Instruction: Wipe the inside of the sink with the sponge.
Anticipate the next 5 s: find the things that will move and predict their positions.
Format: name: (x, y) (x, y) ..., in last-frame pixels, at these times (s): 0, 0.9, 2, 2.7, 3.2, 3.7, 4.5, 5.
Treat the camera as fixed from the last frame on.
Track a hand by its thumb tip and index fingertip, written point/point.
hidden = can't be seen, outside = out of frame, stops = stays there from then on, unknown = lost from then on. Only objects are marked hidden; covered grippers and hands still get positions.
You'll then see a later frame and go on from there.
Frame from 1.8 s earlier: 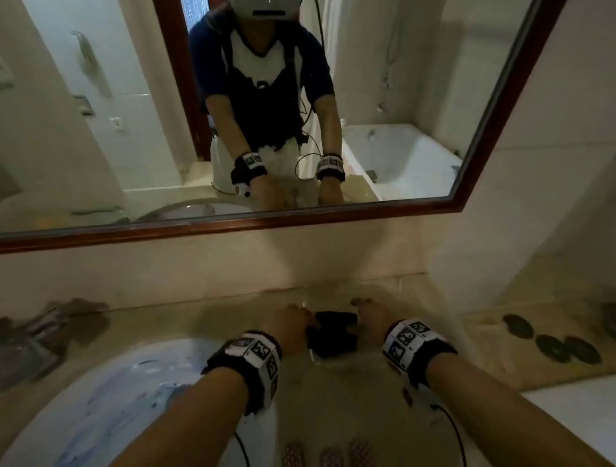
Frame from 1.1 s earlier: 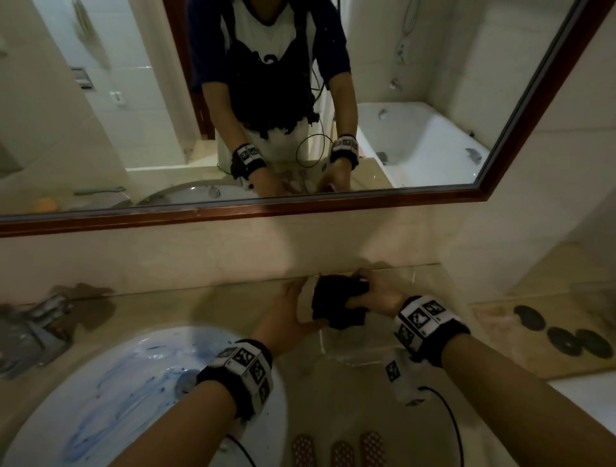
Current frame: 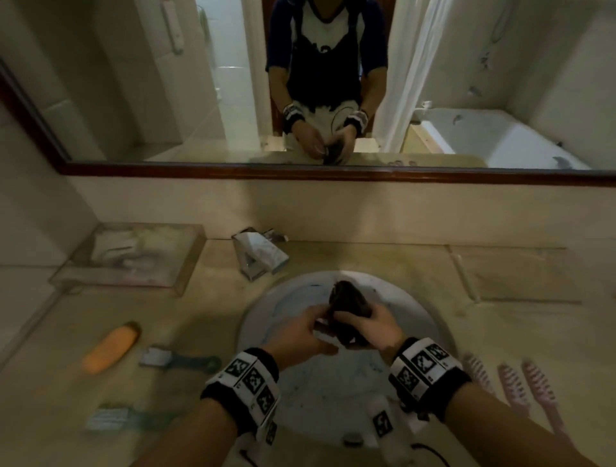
black sponge: (347, 312) (253, 365) (250, 342) (261, 316) (259, 316) (259, 311) (260, 376) (276, 397)
left hand: (339, 346)/(340, 310) (235, 366)/(239, 297) (235, 365)/(238, 295) (237, 362)/(240, 294) (236, 364)/(240, 294) (235, 366)/(238, 296) stops
right hand: (332, 311)/(336, 306) (249, 369)/(251, 365) (248, 336)/(253, 348) (266, 315)/(266, 318) (260, 315)/(263, 317) (258, 308)/(261, 311) (260, 371)/(264, 369) (270, 395)/(275, 392)

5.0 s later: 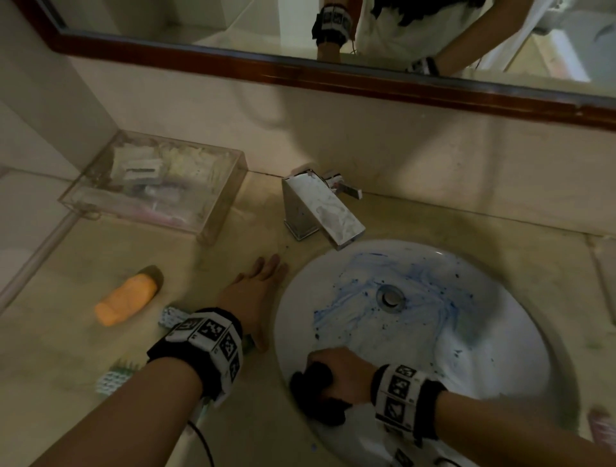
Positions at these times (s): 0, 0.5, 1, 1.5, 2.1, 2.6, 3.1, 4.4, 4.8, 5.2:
black sponge: (316, 393) (341, 423) (356, 426) (323, 392) (304, 367) (311, 324) (320, 305) (324, 327) (333, 395) (348, 349)
left hand: (265, 348)/(284, 261) (269, 348)/(285, 260) (267, 349)/(285, 261) (266, 348)/(284, 261) (267, 350)/(284, 261) (266, 349)/(283, 259) (266, 349)/(283, 259) (266, 348)/(283, 257) (265, 348)/(282, 258) (288, 327)/(293, 267)
right hand: (309, 392)/(314, 384) (337, 414)/(329, 403) (353, 418)/(342, 400) (318, 386)/(319, 372) (299, 362)/(305, 356) (309, 318)/(312, 313) (325, 299)/(326, 280) (328, 324)/(324, 305) (328, 388)/(330, 376) (348, 341)/(346, 330)

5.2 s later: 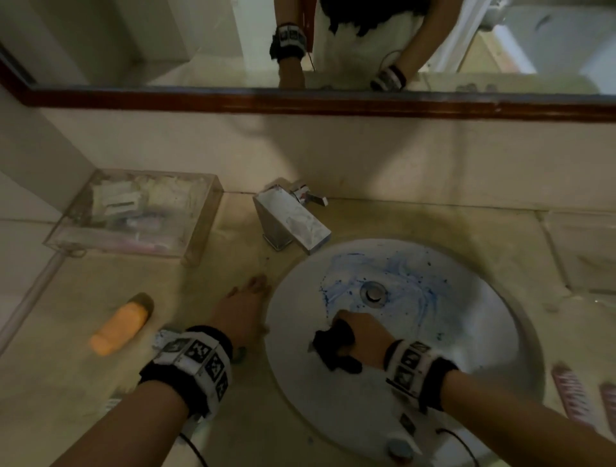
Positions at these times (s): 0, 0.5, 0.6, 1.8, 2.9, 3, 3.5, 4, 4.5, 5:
black sponge: (335, 346) (368, 285) (370, 280) (329, 271) (359, 267) (370, 268) (338, 272) (344, 295) (344, 273) (357, 301)
left hand: (275, 332)/(275, 276) (366, 276)/(364, 285) (370, 272)/(369, 278) (332, 264)/(315, 270) (352, 256)/(346, 262) (365, 258)/(359, 264) (336, 263)/(333, 281) (339, 285)/(334, 286) (339, 301)/(343, 285) (359, 295)/(353, 308)
right hand: (334, 338)/(332, 328) (371, 296)/(371, 281) (370, 297)/(373, 276) (465, 291)/(436, 234) (462, 288)/(435, 234) stops

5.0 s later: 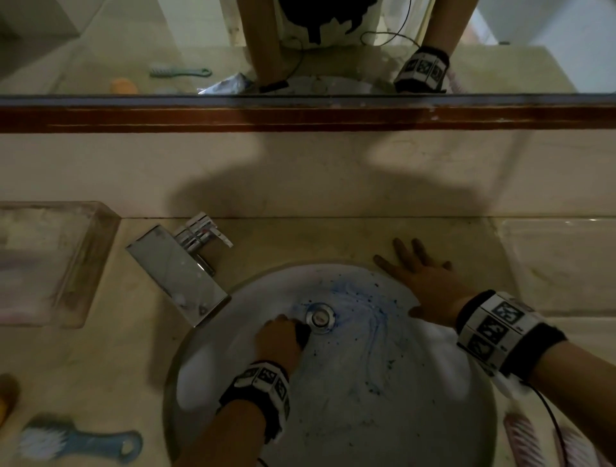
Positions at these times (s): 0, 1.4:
black sponge: (299, 333) (294, 377)
left hand: (300, 326)/(295, 340) (287, 360)/(283, 363)

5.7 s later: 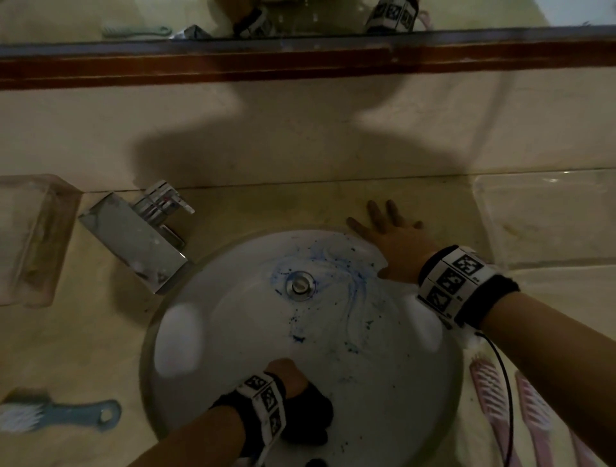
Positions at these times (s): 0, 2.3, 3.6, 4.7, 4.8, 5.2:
black sponge: (308, 414) (378, 434) (395, 340) (275, 292) (249, 275) (290, 264)
left hand: (299, 366)/(296, 371) (363, 382)/(364, 386) (377, 315)/(376, 320) (271, 286)/(252, 277) (246, 271)/(233, 273) (278, 256)/(273, 259)

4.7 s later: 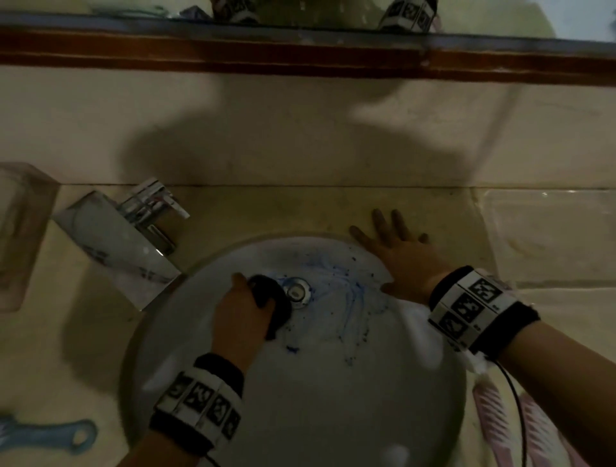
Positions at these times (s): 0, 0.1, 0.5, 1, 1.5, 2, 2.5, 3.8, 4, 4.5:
black sponge: (270, 301) (243, 282) (287, 271) (345, 267) (262, 280) (308, 277) (253, 298) (379, 308) (333, 270) (388, 302)
left hand: (267, 295)/(246, 284) (240, 277)/(226, 279) (275, 263)/(269, 265) (345, 261)/(329, 249) (253, 275)/(252, 285) (303, 268)/(300, 279) (247, 286)/(247, 302) (378, 296)/(375, 288) (342, 283)/(339, 281) (389, 319)/(388, 300)
right hand: (379, 289)/(354, 225) (379, 288)/(354, 224) (380, 287)/(354, 226) (378, 288)/(353, 226) (380, 287)/(353, 225) (378, 285)/(353, 225) (377, 287)/(353, 224) (381, 287)/(352, 228) (395, 276)/(355, 232) (393, 276)/(356, 236)

